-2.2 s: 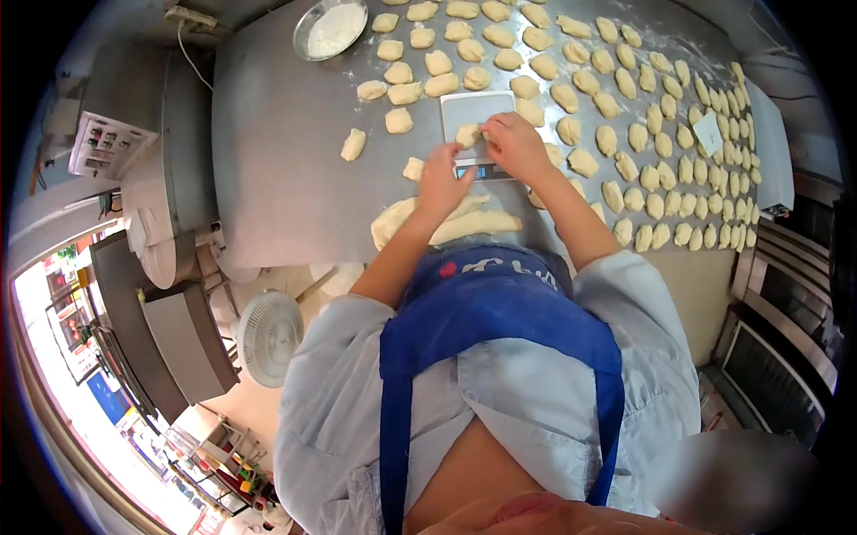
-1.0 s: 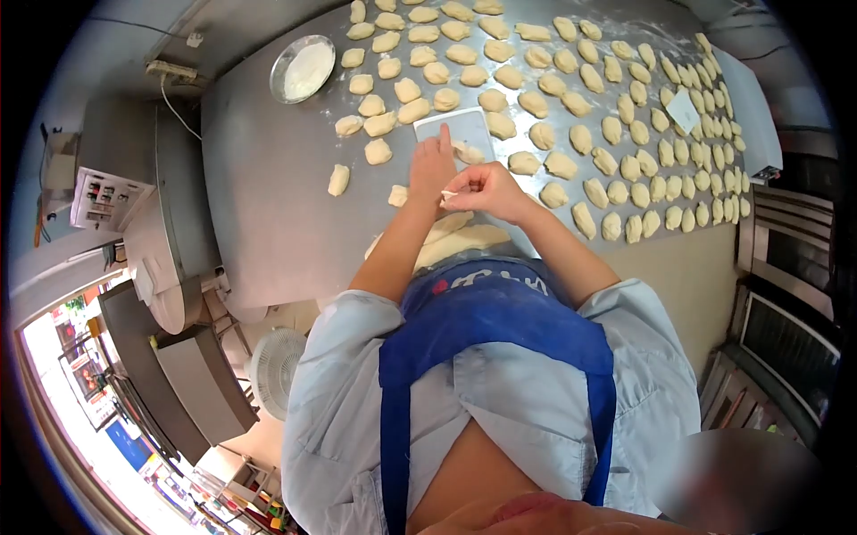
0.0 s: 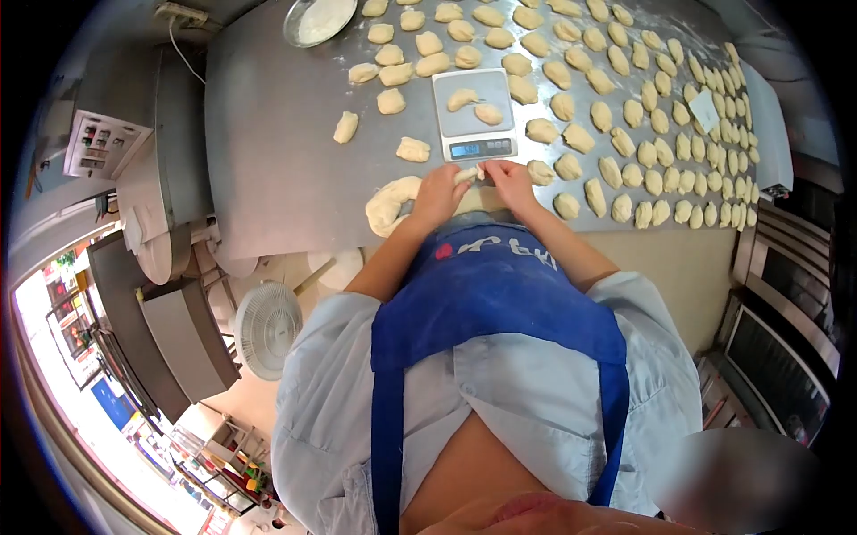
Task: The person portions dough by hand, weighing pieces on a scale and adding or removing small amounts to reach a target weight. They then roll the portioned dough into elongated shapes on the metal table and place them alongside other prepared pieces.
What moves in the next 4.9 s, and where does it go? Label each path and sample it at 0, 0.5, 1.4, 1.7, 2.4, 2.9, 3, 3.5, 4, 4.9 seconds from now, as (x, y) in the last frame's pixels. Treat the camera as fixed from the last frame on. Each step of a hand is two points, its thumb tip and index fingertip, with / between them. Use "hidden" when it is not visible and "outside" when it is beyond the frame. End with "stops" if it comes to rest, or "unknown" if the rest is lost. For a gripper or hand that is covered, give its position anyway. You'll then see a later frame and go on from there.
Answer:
small oval dough piece: (489, 114) (486, 113) (492, 148) (467, 169) (523, 175) (654, 40) (652, 19) (638, 16) (626, 13) (626, 13)
small curved dough piece: (462, 99) (462, 99) (472, 159) hidden hidden hidden hidden hidden hidden hidden
squarish dough piece: (412, 150) (412, 150) (412, 150) (412, 150) (412, 150) (412, 150) (412, 150) (412, 150) (422, 151) (358, 139)
rounded dough piece: (540, 173) (540, 173) (540, 173) (540, 173) (540, 173) (540, 173) (540, 173) (540, 173) (534, 175) (530, 150)
left hand: (469, 184)/(459, 174) (473, 152)/(465, 138) (470, 142)/(490, 137) (438, 142)/(476, 139) (506, 127)/(552, 152) (562, 134)/(574, 144) (553, 148)/(554, 154) (513, 172)/(501, 159) (413, 160)/(420, 133) (358, 138)/(354, 139)
right hand: (490, 159)/(482, 165) (490, 123)/(491, 104) (495, 146)/(495, 132) (480, 166)/(476, 143) (542, 146)/(531, 144) (664, 32)/(659, 34) (660, 13)/(658, 12) (635, 8)/(644, 2) (543, 169)/(546, 148) (529, 158)/(531, 141)

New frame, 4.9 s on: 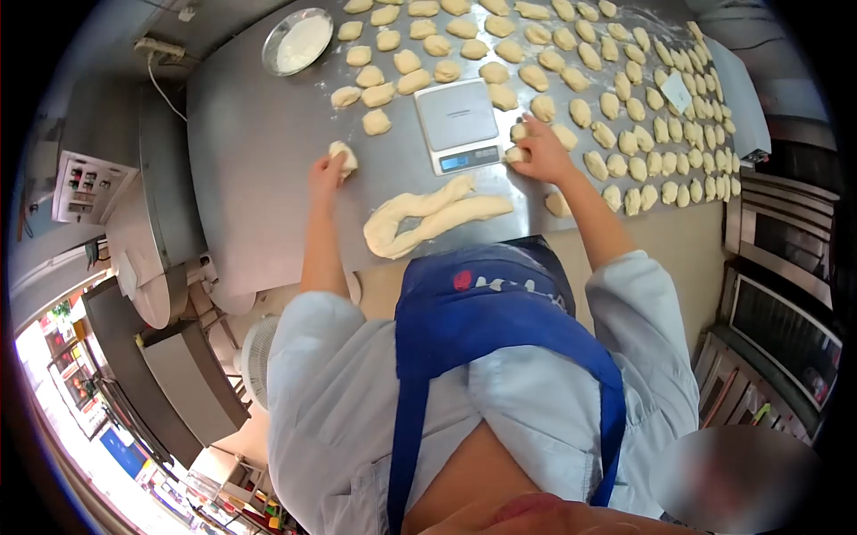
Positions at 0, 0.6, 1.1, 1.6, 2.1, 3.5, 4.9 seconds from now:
long dough rope: (426, 217) (426, 217) (426, 217) (426, 217) (426, 217) (419, 217) (442, 224)
squarish dough piece: (347, 163) (478, 152) (557, 136) (632, 59) (659, 29) hidden hidden
oblong dough piece: (337, 151) (506, 149) (583, 134) (642, 63) (661, 35) hidden hidden
rounded dough piece: (516, 155) (619, 46) (613, 11) stops
plump oval dough piece: (520, 132) (630, 46) (638, 14) stops
left hand: (348, 161)/(342, 163) (471, 147)/(499, 140) (559, 123)/(571, 129) (642, 41)/(639, 56) (635, 101)/(629, 113) (385, 227)/(369, 231) (481, 206)/(475, 209)
right hand: (517, 162)/(517, 145) (621, 52)/(630, 52) (631, 9)/(636, 15) (641, 60)/(632, 47) (664, 31)/(667, 22) (473, 216)/(471, 191) (478, 198)/(480, 189)

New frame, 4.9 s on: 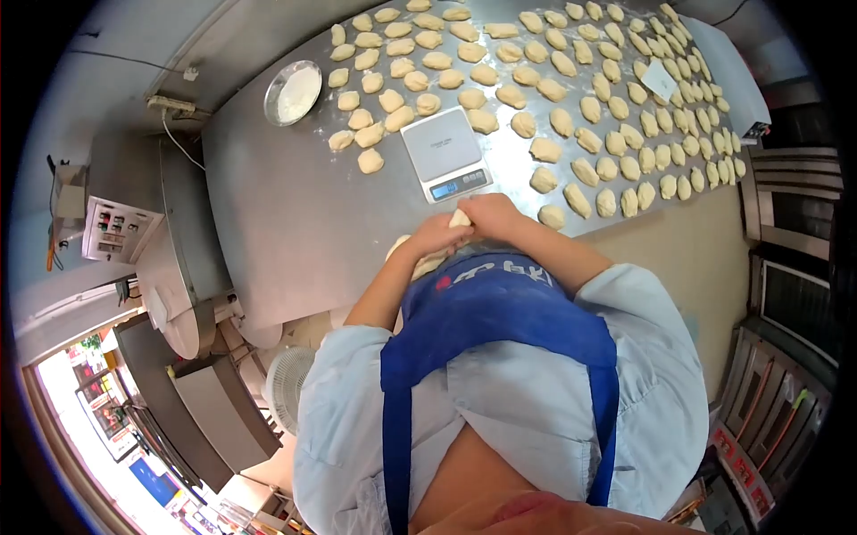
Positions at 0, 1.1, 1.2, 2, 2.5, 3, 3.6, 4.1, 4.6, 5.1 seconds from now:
long dough rope: (435, 249) (448, 231) (434, 236) (423, 247) (416, 241) (410, 245) (441, 236) (440, 231) (436, 234) (439, 242)
left hand: (469, 228)/(466, 232) (444, 240)/(429, 220) (440, 239)/(422, 223) (454, 241)/(453, 220) (483, 228)/(480, 202) (477, 216)/(463, 196) (438, 223)/(426, 217) (429, 233)/(420, 217) (424, 238)/(409, 218) (443, 243)/(432, 219)
right hand: (467, 221)/(468, 212) (431, 197)/(421, 179) (438, 225)/(426, 209) (454, 240)/(454, 236) (469, 217)/(468, 208) (428, 196)/(433, 188) (429, 193)/(417, 170) (467, 215)/(463, 203) (463, 238)/(471, 224) (445, 247)/(432, 216)

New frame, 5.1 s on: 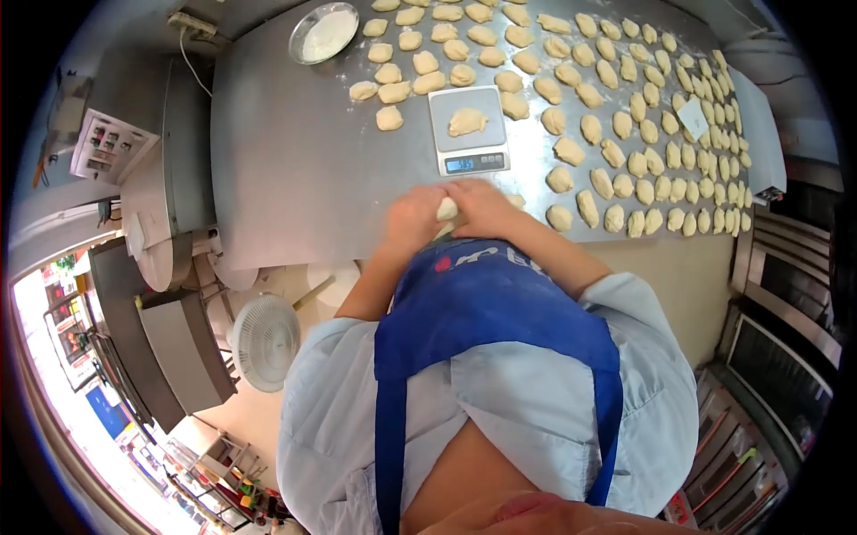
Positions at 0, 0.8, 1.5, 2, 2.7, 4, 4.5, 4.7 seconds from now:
ragged dough portion: (467, 122) (464, 122) (533, 143) stops
left hand: (448, 219)/(443, 192) (434, 210)/(426, 183) (449, 208)/(443, 199) (472, 217)/(474, 194) (460, 205)/(451, 201) (446, 229)/(449, 211) (484, 205)/(483, 184) (491, 210)/(489, 183)
right hand: (450, 223)/(445, 188) (470, 128)/(466, 113) (467, 212)/(467, 195) (473, 212)/(467, 202) (473, 220)/(468, 212) (477, 218)/(476, 205) (483, 191)/(480, 181) (483, 198)/(480, 188)

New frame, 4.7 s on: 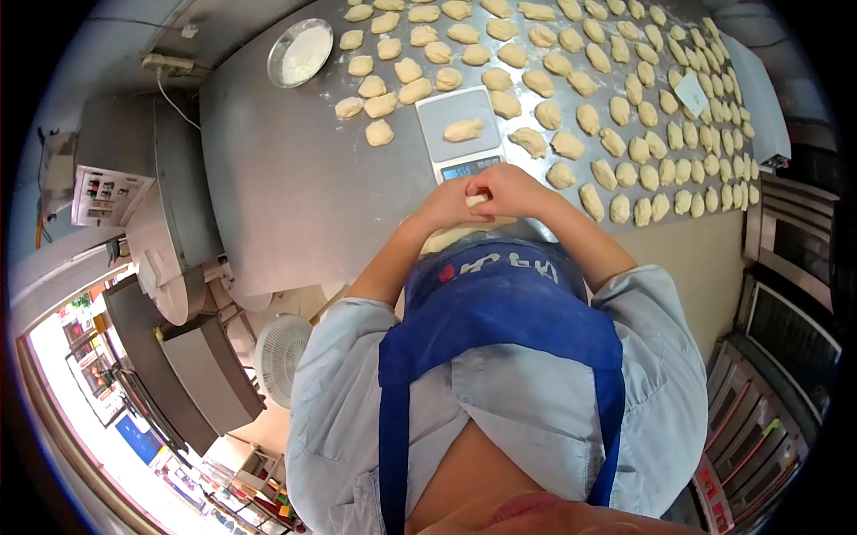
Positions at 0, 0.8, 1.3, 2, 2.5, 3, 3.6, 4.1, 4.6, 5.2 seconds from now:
elongated dough portion: (463, 130) (463, 130) (463, 130) (463, 130) (463, 130) (446, 133) (522, 173) stops
tapered dough portion: hidden hidden hidden hidden hidden hidden (456, 113) (456, 113) (456, 113) (450, 145)
left hand: (491, 220)/(488, 191) (481, 212)/(472, 183) (455, 204)/(444, 192) (457, 225)/(456, 217) (470, 208)/(454, 202) (459, 217)/(442, 189) (440, 209)/(436, 202) (451, 219)/(443, 199) (463, 233)/(458, 208) (461, 160)/(447, 127)
right hand: (482, 210)/(478, 199) (496, 117)/(495, 125) (469, 156)/(473, 144) (469, 209)/(464, 201) (478, 201)/(483, 202) (442, 139)/(434, 112) (526, 186)/(525, 168) (476, 219)/(471, 201) (471, 211)/(469, 200) (454, 157)/(452, 152)

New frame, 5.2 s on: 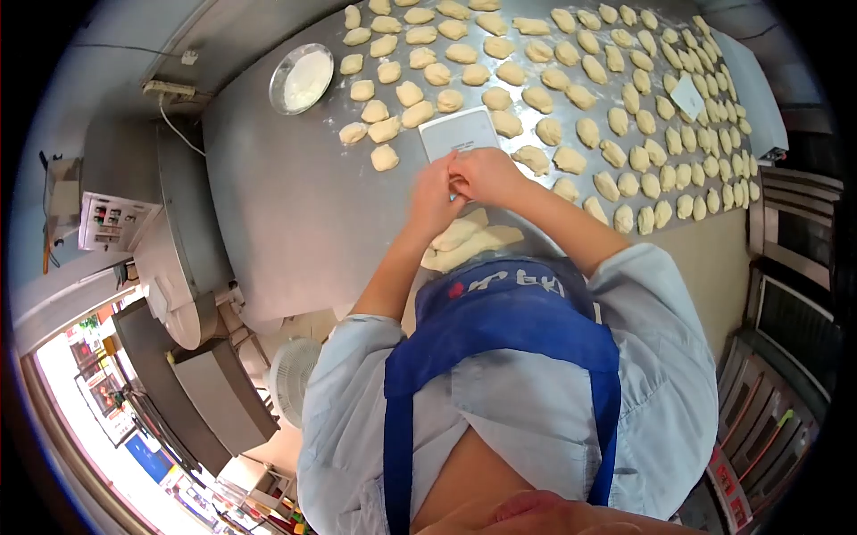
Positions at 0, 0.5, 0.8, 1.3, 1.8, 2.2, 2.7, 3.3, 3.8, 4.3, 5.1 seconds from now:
long dough rope: (463, 239) (463, 239) (470, 240) (453, 246) (471, 234) (472, 230) (470, 233) (447, 254) (449, 255) (448, 258) (453, 247)
tapered dough portion: (455, 169) (453, 160) (451, 155) (451, 155) (476, 125) outside hidden hidden hidden hidden outside
left hand: (466, 184)/(451, 152) (490, 176)/(476, 142) (486, 230)/(474, 211) (481, 229)/(465, 213) (477, 234)/(454, 211) (473, 236)/(451, 212) (473, 221)/(466, 207) (447, 268)/(441, 260) (464, 263)/(460, 247) (460, 241)/(448, 235) (466, 236)/(457, 216)
right hand: (460, 181)/(457, 176) (493, 195)/(496, 183) (514, 197)/(513, 198) (478, 219)/(484, 214) (481, 140)/(472, 120) outside (476, 215)/(454, 197) (482, 249)/(483, 238) (486, 241)/(484, 235) (473, 256)/(476, 249) (463, 226)/(453, 216)

